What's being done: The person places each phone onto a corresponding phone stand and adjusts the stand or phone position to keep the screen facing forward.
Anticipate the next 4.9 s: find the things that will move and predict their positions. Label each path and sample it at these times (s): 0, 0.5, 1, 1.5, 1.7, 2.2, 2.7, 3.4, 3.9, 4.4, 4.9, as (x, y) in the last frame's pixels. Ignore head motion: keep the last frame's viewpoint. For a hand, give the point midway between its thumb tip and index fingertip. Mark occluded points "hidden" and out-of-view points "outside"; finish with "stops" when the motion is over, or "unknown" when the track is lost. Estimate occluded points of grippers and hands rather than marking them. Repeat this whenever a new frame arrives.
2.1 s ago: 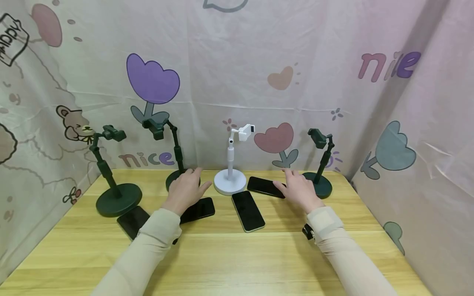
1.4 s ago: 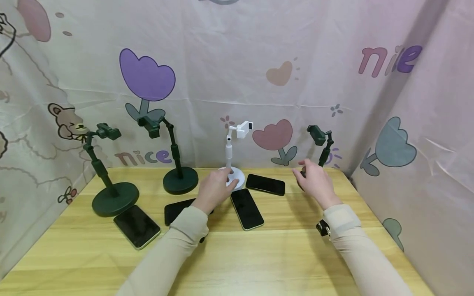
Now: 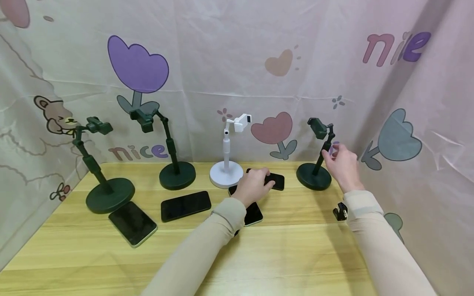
dark green phone stand: (321, 158) (320, 157) (320, 157) (320, 159) (321, 160) (320, 164) (319, 170) (316, 177) (312, 179) (308, 181) (304, 182)
left hand: (268, 179) (271, 181) (270, 181) (263, 179) (260, 179) (255, 180) (251, 182) (250, 186) (247, 186) (245, 189) (246, 192)
right hand: (326, 148) (323, 149) (322, 149) (322, 151) (322, 152) (321, 156) (321, 160) (318, 169) (313, 171) (309, 174) (305, 175)

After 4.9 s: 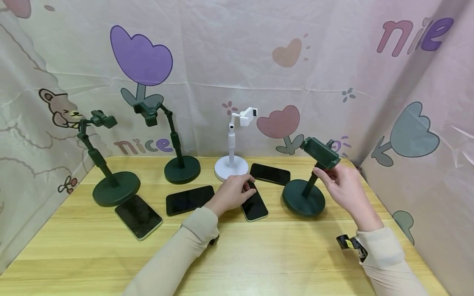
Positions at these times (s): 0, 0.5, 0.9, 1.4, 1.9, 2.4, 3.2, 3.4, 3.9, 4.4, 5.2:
dark green phone stand: (312, 179) (305, 181) (295, 183) (285, 186) (273, 191) (256, 199) (233, 209) (230, 210) (226, 214) (223, 216) (225, 213)
left hand: (251, 188) (248, 192) (246, 195) (244, 199) (239, 208) (227, 211) (208, 218) (207, 219) (204, 222) (199, 225) (204, 220)
right hand: (313, 171) (305, 170) (295, 172) (284, 172) (268, 177) (249, 183) (225, 199) (222, 201) (220, 205) (216, 207) (215, 202)

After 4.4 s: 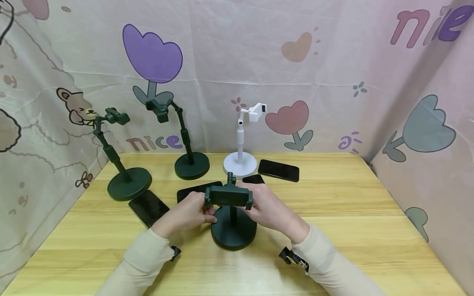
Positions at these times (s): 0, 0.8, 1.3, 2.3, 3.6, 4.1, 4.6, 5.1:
phone with pale green edges: (254, 179) (254, 179) (254, 179) (254, 179) (254, 179) (254, 179) (254, 179) (259, 200)
left hand: (209, 220) (214, 215) (215, 213) (215, 214) (197, 185) (197, 186) (201, 189) (207, 194)
right hand: (226, 202) (225, 197) (226, 196) (257, 172) (255, 188) stops

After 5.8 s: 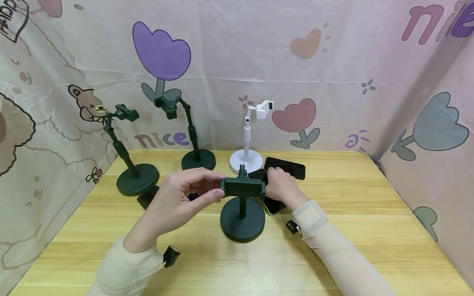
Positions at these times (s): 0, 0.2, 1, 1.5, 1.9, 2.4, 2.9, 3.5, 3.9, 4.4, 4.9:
dark green phone stand: (243, 203) (243, 203) (245, 200) (248, 195) (249, 194) stops
phone with pale green edges: (269, 195) (270, 193) (274, 181) (276, 176) (280, 169) (290, 159) (296, 152) (305, 146) (311, 144) (319, 145) (318, 147)
left hand: (218, 190) (219, 191) (224, 188) (229, 184) (230, 182) (233, 179) stops
right hand: (258, 185) (258, 183) (266, 174) (269, 169) (275, 161) (286, 148) (295, 142) (308, 139) (313, 134) (318, 134) (314, 137)

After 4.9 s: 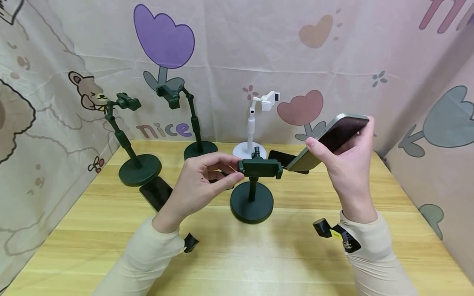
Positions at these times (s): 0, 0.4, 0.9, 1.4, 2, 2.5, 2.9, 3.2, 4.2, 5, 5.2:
phone with pale green edges: (328, 142) (330, 141) (331, 137) (326, 134) (308, 130) (296, 133) (287, 138) (284, 140) (277, 142) (272, 143) (270, 145)
right hand: (323, 131) (326, 130) (323, 126) (319, 119) (301, 115) (288, 116) (276, 125) (273, 125) (264, 129) (255, 132) (254, 135)

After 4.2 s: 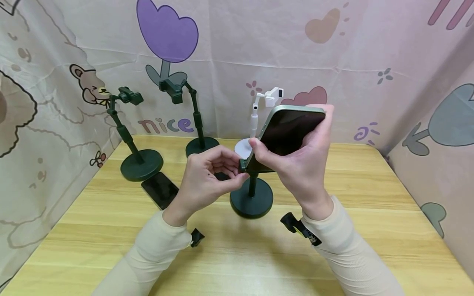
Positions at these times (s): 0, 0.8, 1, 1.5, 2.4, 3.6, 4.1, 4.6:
phone with pale green edges: (284, 139) (277, 140) (276, 142) (274, 147) (271, 151) (268, 159) stops
right hand: (270, 125) (260, 128) (260, 131) (259, 138) (270, 133) (266, 146) (265, 147) (283, 135)

